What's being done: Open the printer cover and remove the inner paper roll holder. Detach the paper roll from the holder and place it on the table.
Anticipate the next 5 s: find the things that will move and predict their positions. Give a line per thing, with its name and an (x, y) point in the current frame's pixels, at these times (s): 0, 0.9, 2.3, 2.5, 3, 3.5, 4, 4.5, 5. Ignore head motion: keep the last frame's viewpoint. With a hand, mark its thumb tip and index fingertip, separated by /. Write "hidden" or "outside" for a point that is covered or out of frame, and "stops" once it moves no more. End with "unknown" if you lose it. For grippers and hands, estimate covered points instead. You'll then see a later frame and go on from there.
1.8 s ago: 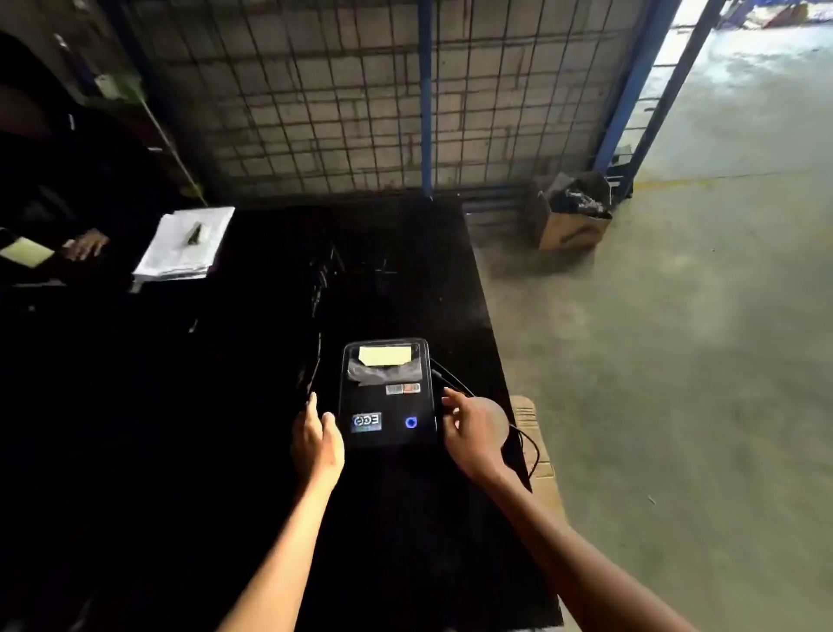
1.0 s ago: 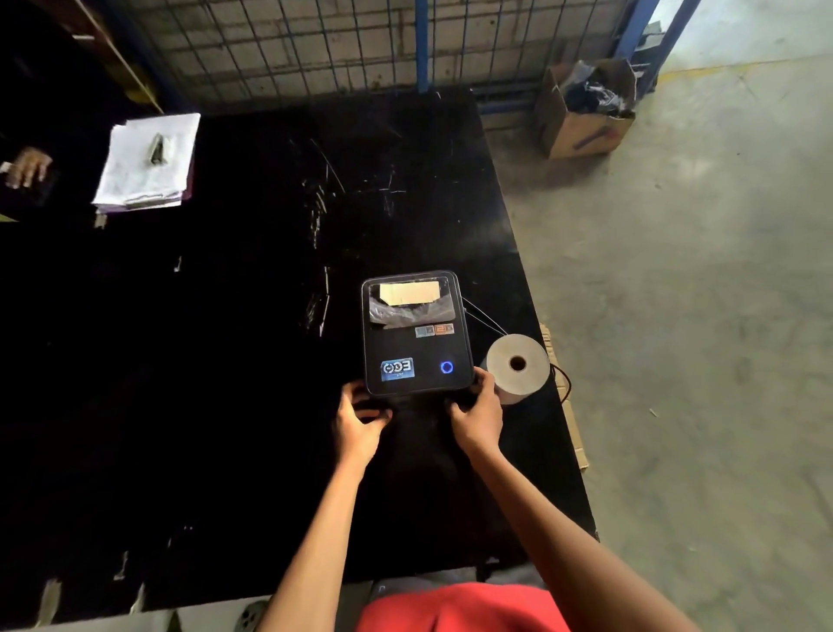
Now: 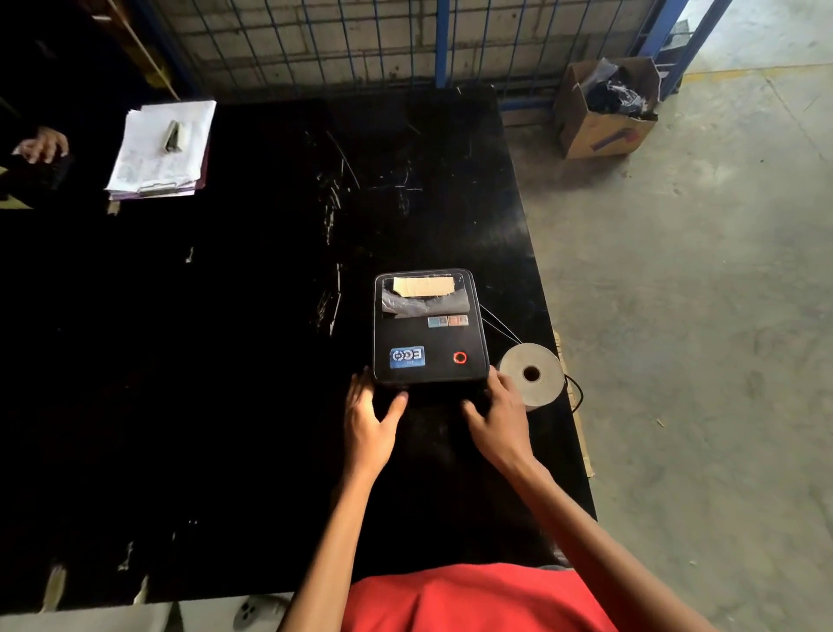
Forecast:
black label printer cover: (429, 328) (420, 218) stops
empty brown cardboard core: hidden (422, 319) (457, 353) (471, 392) (543, 458) (559, 467) (547, 452) (539, 445) (540, 441)
black roll holder spindle: hidden (456, 318) (496, 355) (506, 392) (543, 450) (558, 457) (552, 438) (546, 433) (543, 428)
black holder end plate: hidden (391, 321) (419, 352) (433, 400) (437, 458) hidden hidden hidden hidden
left hand: (402, 393)/(376, 373) (363, 271)/(350, 248) (417, 358)/(414, 350) (427, 392)/(433, 381) (448, 477)/(437, 467) (450, 489)/(425, 464) (497, 462)/(492, 442) (486, 454)/(479, 430) (492, 449)/(481, 429)
right hand: (464, 401)/(475, 366) (488, 266)/(492, 246) (493, 359)/(487, 344) (507, 391)/(503, 379) (575, 448)/(566, 441) (590, 455)/(576, 452) (573, 434)/(562, 422) (575, 426)/(553, 423) (567, 430)/(555, 416)

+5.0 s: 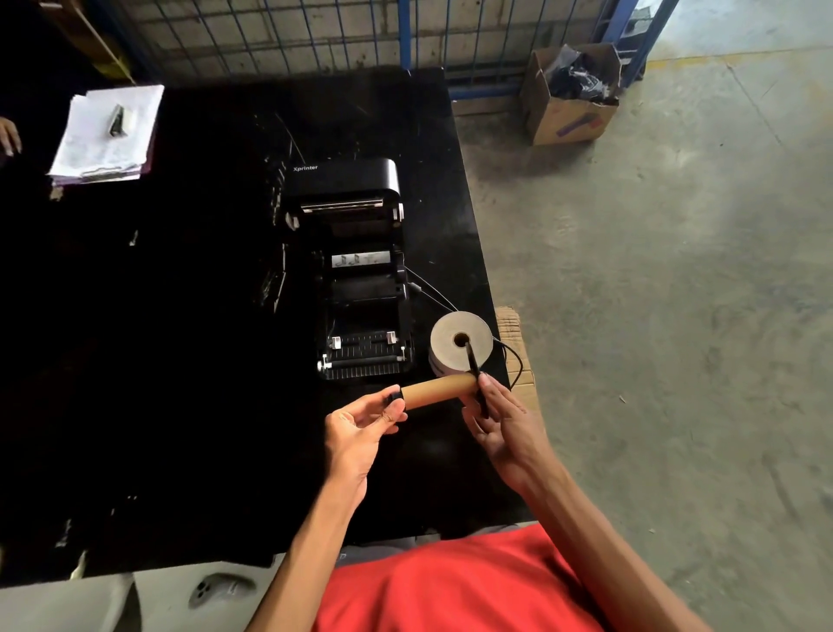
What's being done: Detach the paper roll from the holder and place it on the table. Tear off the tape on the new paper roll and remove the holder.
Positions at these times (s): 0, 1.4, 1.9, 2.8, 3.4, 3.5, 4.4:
empty brown cardboard core: (439, 390) (404, 427) (411, 430) stops
black roll holder spindle: (461, 386) (507, 422) (507, 421) (511, 428) (537, 408) (535, 407) (476, 442)
left hand: (403, 404)/(397, 387) (399, 455)/(388, 446) (420, 454)/(399, 439) (474, 375)/(473, 314) (471, 371)/(447, 311) (467, 373)/(440, 314) (470, 389)/(464, 329)
right hand: (477, 384)/(472, 374) (544, 430)/(533, 423) (545, 431)/(531, 422) (542, 442)/(535, 436) (570, 424)/(561, 419) (567, 422)/(559, 416) (504, 440)/(503, 440)

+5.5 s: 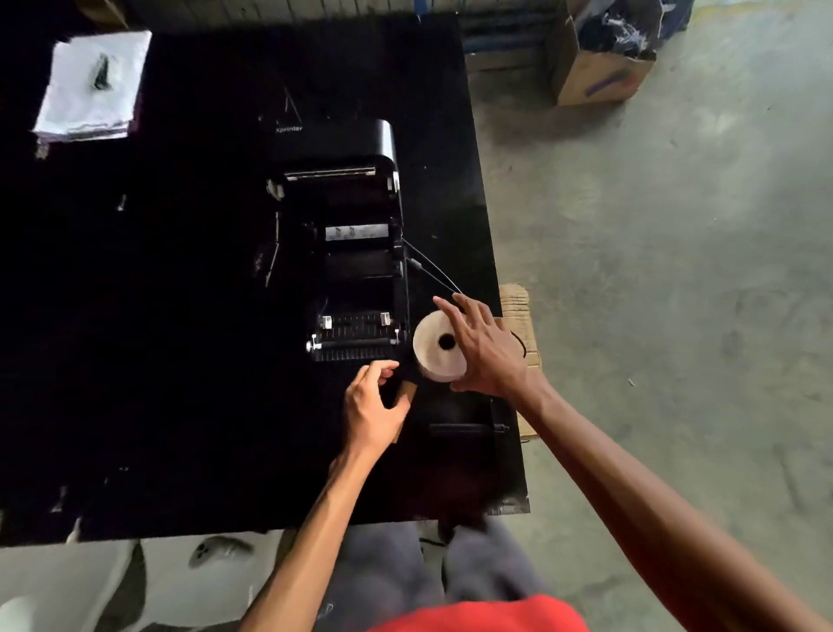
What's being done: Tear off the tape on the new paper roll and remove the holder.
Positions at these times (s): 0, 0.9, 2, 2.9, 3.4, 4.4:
white label paper roll: (449, 345) (477, 364) (520, 370) (530, 394) (485, 402) (419, 398)
blue tape strip: hidden (461, 350) (424, 396) (459, 382) hidden hidden
left hand: (409, 396)/(397, 367) (446, 350)/(440, 313) (419, 391)/(414, 393) (471, 347)/(467, 331) (483, 451)/(455, 346) (421, 441)/(384, 365)
right hand: (451, 389)/(443, 295) (480, 395)/(504, 324) (523, 396)/(551, 343) (540, 420)/(558, 365) (503, 407)/(488, 366) (500, 432)/(496, 428)

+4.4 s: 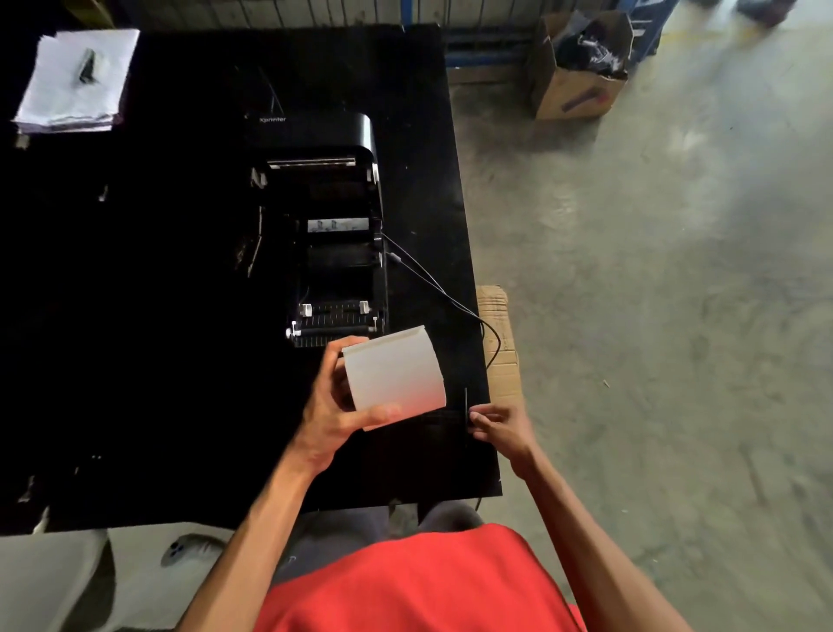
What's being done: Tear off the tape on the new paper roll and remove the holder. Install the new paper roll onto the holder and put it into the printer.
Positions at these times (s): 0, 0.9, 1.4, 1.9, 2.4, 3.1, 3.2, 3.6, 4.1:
black roll holder spindle: (445, 417) (482, 343) (447, 340) (338, 327) (361, 299) (412, 277) (415, 283) (421, 283) (401, 291)
black holder end plate: hidden hidden hidden hidden hidden hidden hidden (349, 399) (347, 273)
white label paper roll: (393, 377) (377, 338) (391, 340) (401, 338) (419, 310) (462, 289) (462, 293) (469, 293) (455, 301)
left hand: (394, 413)/(360, 346) (376, 377)/(354, 306) (383, 383)/(365, 294) (388, 386)/(379, 277) (407, 361)/(406, 240) (352, 360)/(338, 365) (358, 360)/(343, 374) (355, 402)/(343, 390) (354, 255)/(338, 248)
right hand: (474, 418)/(470, 415) (530, 359)/(524, 345) (451, 337)/(449, 321) (442, 346)/(427, 328) (455, 318)/(442, 290) (485, 313)/(479, 279) (484, 320)/(479, 286) (494, 321)/(483, 290) (478, 319)/(476, 290)

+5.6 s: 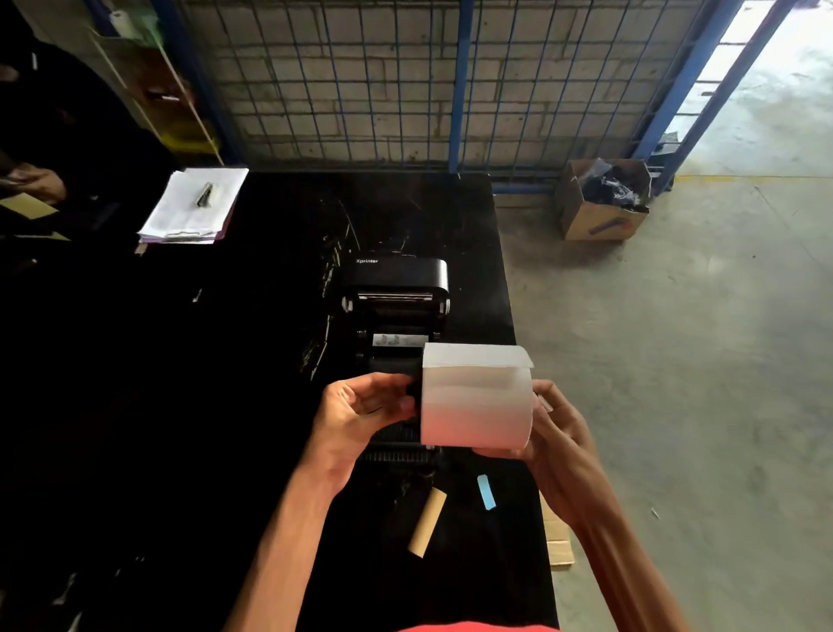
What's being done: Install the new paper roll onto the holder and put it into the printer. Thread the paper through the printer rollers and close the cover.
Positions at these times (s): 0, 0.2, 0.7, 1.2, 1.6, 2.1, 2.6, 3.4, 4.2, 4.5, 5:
black roll holder spindle: hidden hidden (448, 309) (364, 361) (365, 363) hidden hidden hidden hidden hidden hidden
black holder end plate: (418, 394) (388, 384) (345, 328) (364, 366) (365, 369) hidden hidden hidden hidden hidden hidden
white label paper roll: (476, 396) (447, 380) (399, 321) (400, 372) (398, 377) (401, 382) (400, 378) (393, 370) stops
left hand: (421, 406)/(413, 377) (386, 394)/(382, 370) (339, 339)/(334, 324) (357, 370)/(355, 355) (361, 372)/(359, 354) (363, 381)/(360, 364) (351, 376)/(353, 363) (363, 371)/(363, 376) (362, 381)/(360, 371) (365, 396)/(359, 390) (366, 404)/(362, 386)
right hand: (528, 397)/(510, 389) (499, 376)/(488, 374) (441, 318)/(438, 311) (434, 369)/(430, 359) (428, 370)/(424, 362) (433, 378)/(432, 367) (437, 382)/(431, 371) (416, 373)/(424, 371) (423, 375)/(426, 365) (422, 393)/(424, 389) (418, 398)/(425, 389)

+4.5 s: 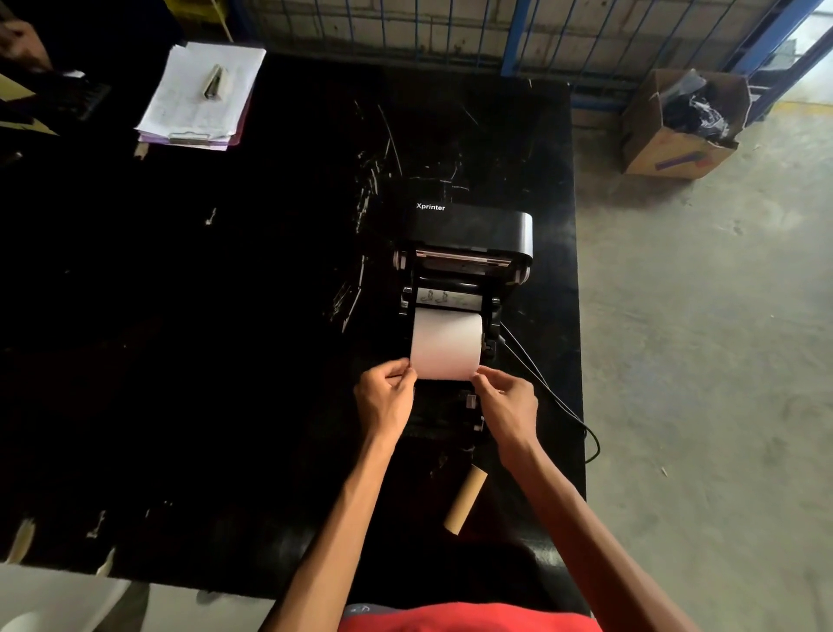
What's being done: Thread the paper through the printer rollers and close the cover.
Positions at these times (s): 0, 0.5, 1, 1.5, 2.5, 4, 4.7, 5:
white label paper roll: (446, 344) (450, 348) (448, 356) (449, 341) (459, 327) stops
left hand: (410, 368)/(402, 358) (414, 382)/(409, 359) (418, 458)/(411, 438) (423, 388)/(414, 379) (394, 387)/(405, 388) (416, 398)/(412, 394) (428, 427)/(422, 395) (429, 426)/(424, 389)
right hand: (477, 372)/(478, 365) (475, 381)/(482, 369) (469, 461)/(473, 455) (473, 389)/(480, 391) (471, 382)/(482, 379) (463, 389)/(475, 373) (454, 416)/(458, 393) (458, 415)/(461, 394)

